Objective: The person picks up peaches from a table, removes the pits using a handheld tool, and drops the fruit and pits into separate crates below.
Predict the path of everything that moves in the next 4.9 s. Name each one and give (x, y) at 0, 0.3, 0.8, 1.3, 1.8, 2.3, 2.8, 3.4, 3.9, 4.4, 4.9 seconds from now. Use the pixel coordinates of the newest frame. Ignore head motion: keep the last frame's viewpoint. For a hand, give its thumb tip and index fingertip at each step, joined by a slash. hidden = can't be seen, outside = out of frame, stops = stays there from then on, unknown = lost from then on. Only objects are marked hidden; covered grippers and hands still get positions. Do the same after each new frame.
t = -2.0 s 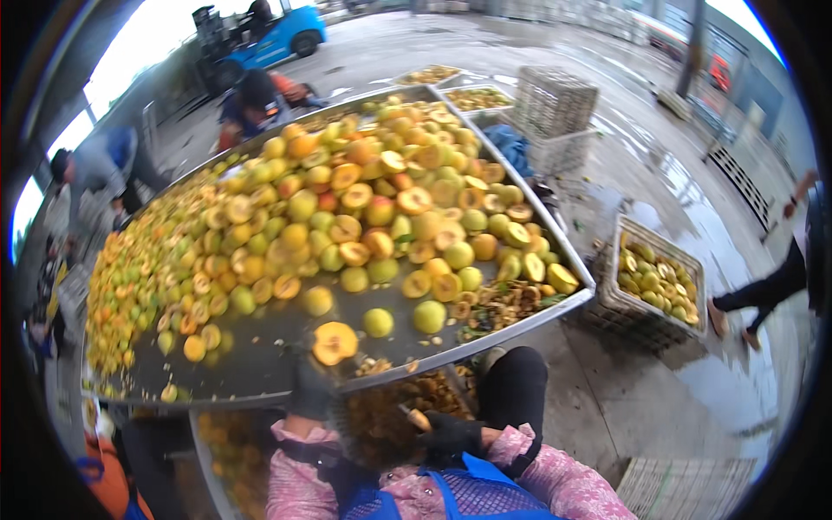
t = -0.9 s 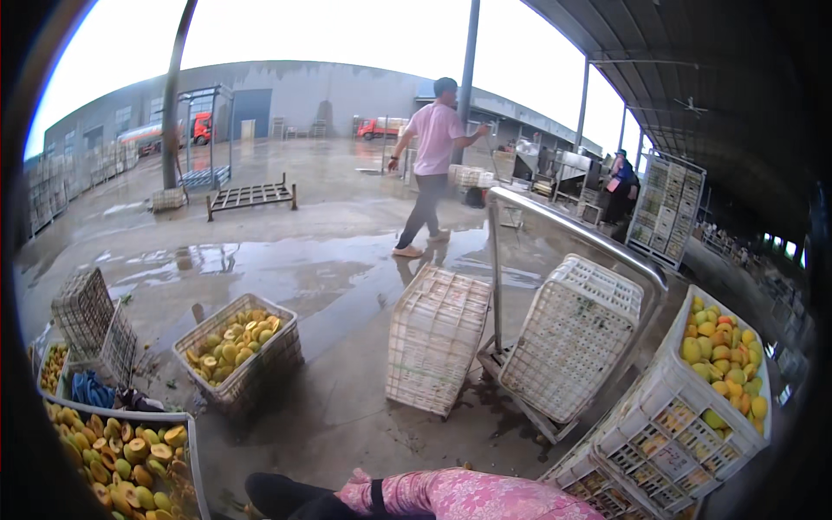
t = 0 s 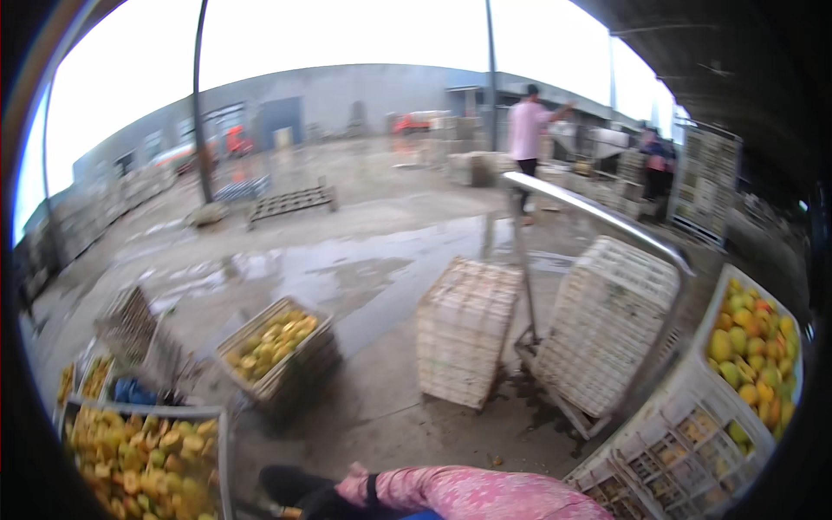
wooden-handled pitting tool: hidden (285, 514) outside outside outside outside outside outside outside outside outside
left hand: (275, 474)/(266, 461) outside/(243, 518) outside outside outside outside outside outside outside outside outside
right hand: (310, 509)/(305, 508) outside outside outside outside outside outside outside outside outside outside

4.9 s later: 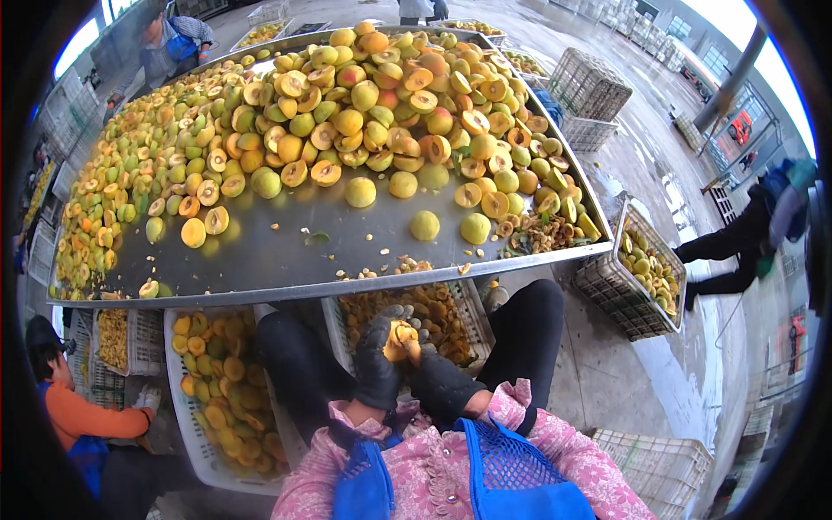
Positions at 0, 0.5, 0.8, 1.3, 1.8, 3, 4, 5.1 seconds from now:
wooden-handled pitting tool: (410, 346) (407, 358) (410, 359) (409, 362) (411, 359) hidden hidden (420, 317)
yellow-orange peach half: (399, 342) (400, 349) (401, 353) (402, 354) (408, 351) (222, 381) hidden hidden
orange peach half: (325, 173) (325, 173) (325, 173) (325, 173) (325, 173) (325, 173) (337, 171) (402, 313)
left hand: (377, 322)/(397, 312) (387, 329)/(407, 326) (393, 332)/(411, 334) (397, 334)/(412, 336) (396, 330)/(415, 332) (210, 375)/(205, 365) (345, 190)/(329, 180) (413, 314)/(412, 294)
right hand: (409, 371)/(407, 357) (400, 383)/(402, 371) (406, 390)/(400, 381) (415, 393)/(406, 383) (425, 404)/(405, 391) (433, 377)/(438, 374) (410, 360)/(414, 365) (421, 347)/(417, 334)

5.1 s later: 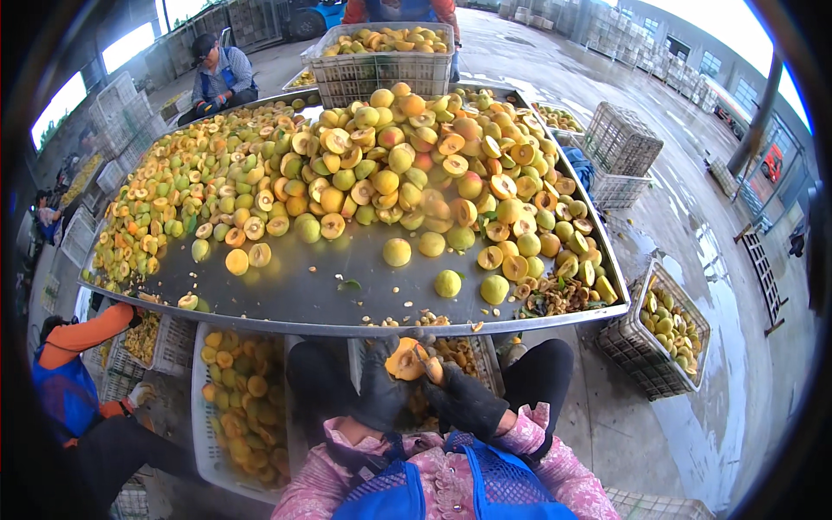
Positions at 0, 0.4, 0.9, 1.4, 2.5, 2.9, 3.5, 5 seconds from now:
wooden-handled pitting tool: (429, 364) (428, 369) (419, 378) (415, 386) (428, 393) (429, 391) (442, 389) (457, 343)
orange peach half: (406, 359) (413, 366) (410, 367) (411, 375) (259, 376) hidden hidden hidden
yellow peach half: hidden hidden hidden hidden hidden hidden (392, 264) (432, 357)
left hand: (422, 360)/(423, 343) (397, 344)/(425, 339) (401, 346)/(424, 345) (414, 363)/(422, 366) (242, 364)/(251, 354) (317, 301)/(308, 290) (398, 278)/(388, 252) (415, 352)/(428, 342)
right hand: (426, 390)/(425, 379) (421, 395)/(422, 381) (414, 397)/(412, 387) (414, 417)/(412, 390) (427, 416)/(428, 411) (425, 410)/(426, 405) (437, 404)/(441, 402) (447, 365)/(442, 358)

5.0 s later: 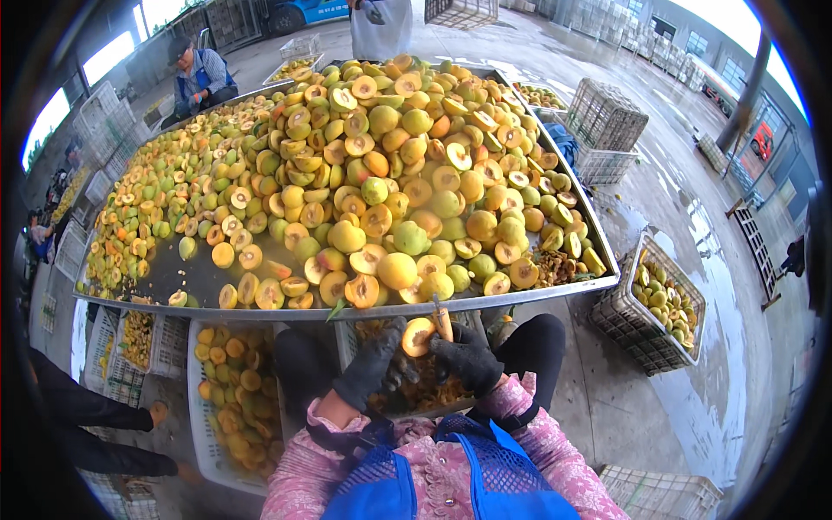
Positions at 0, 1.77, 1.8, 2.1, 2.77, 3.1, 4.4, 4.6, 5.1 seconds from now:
wooden-handled pitting tool: (442, 321) (411, 366) (410, 367) (408, 369) (406, 381) (406, 374) (405, 386) (407, 384) (414, 379)
yellow peach half: (417, 337) (398, 356) (399, 356) (400, 357) (401, 368) (391, 365) (403, 370) (401, 367) (410, 360)
left hand: (399, 332)/(413, 322) (379, 332)/(409, 336) (382, 334)/(411, 338) (384, 336)/(409, 338) (401, 353)/(414, 358) (382, 343)/(404, 342) (394, 349)/(407, 351) (392, 347)/(405, 347) (394, 342)/(413, 344)
right hand: (432, 344)/(428, 337) (406, 385)/(410, 380) (406, 384)/(409, 380) (406, 381)/(407, 375) (403, 406)/(395, 394) (404, 399)/(400, 394) (404, 405)/(400, 406) (414, 406)/(407, 407) (419, 399)/(417, 407)

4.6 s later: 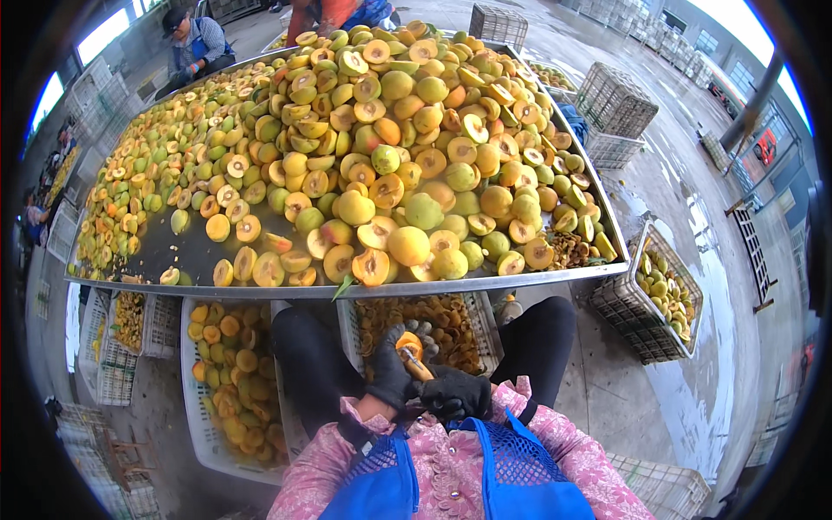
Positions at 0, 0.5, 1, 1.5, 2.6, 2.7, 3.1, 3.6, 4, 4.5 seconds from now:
wooden-handled pitting tool: (416, 367) (423, 361) hidden hidden (428, 324) (429, 325) (416, 342) (413, 354) (406, 366) (433, 348)
yellow peach half: (408, 347) (416, 340) (252, 368) hidden hidden hidden hidden hidden hidden hidden
golden peach half: (224, 273) (224, 273) (224, 273) (228, 276) (398, 331) (398, 333) (394, 337) (403, 345) (400, 352) (406, 335)
left hand: (399, 326)/(412, 327) (400, 321)/(420, 323) (239, 354)/(249, 347) (217, 261)/(204, 258) (405, 324)/(408, 306) (408, 326)/(413, 307) (374, 313)/(402, 307) (387, 319)/(409, 320) (406, 344)/(414, 341) (396, 322)/(404, 317)
right hand: (425, 390)/(416, 391) (428, 382)/(426, 390) (451, 391)/(451, 385) (436, 371)/(449, 379) (413, 346)/(411, 336) (417, 347)/(415, 338) (415, 372)/(410, 351) (418, 383)/(407, 351) (407, 399)/(392, 376) (430, 366)/(435, 371)

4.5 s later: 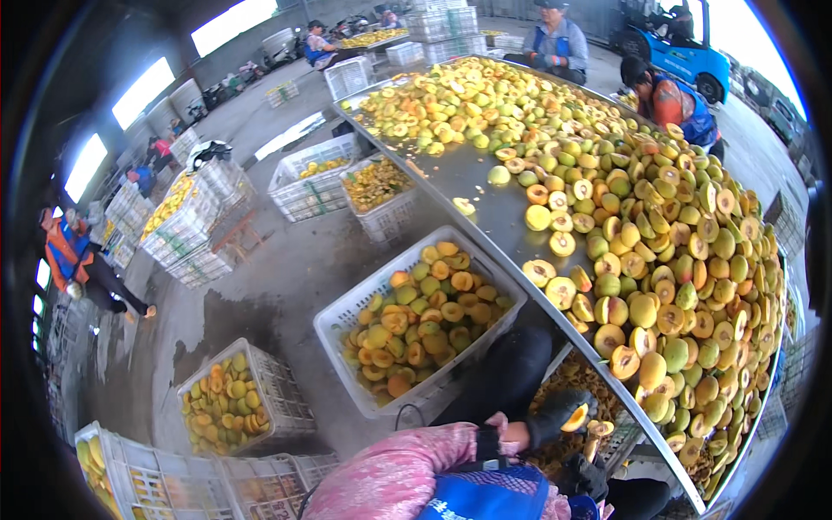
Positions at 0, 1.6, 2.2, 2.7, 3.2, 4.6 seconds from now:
wooden-handled pitting tool: (591, 445) hidden hidden (576, 402) (586, 410) (584, 421)
golden peach half: (539, 273) (577, 340) (570, 401) (566, 409) stops
left hand: (586, 404)/(589, 405) (583, 344)/(579, 318) (571, 400)/(578, 396) (555, 416)/(556, 418) (559, 423)/(566, 423) (582, 402)/(589, 406)
right hand: (577, 454)/(572, 459) (587, 440)/(596, 424) (574, 406)/(592, 384) (550, 418)/(578, 397) (561, 416)/(578, 401) (567, 435)/(567, 425)

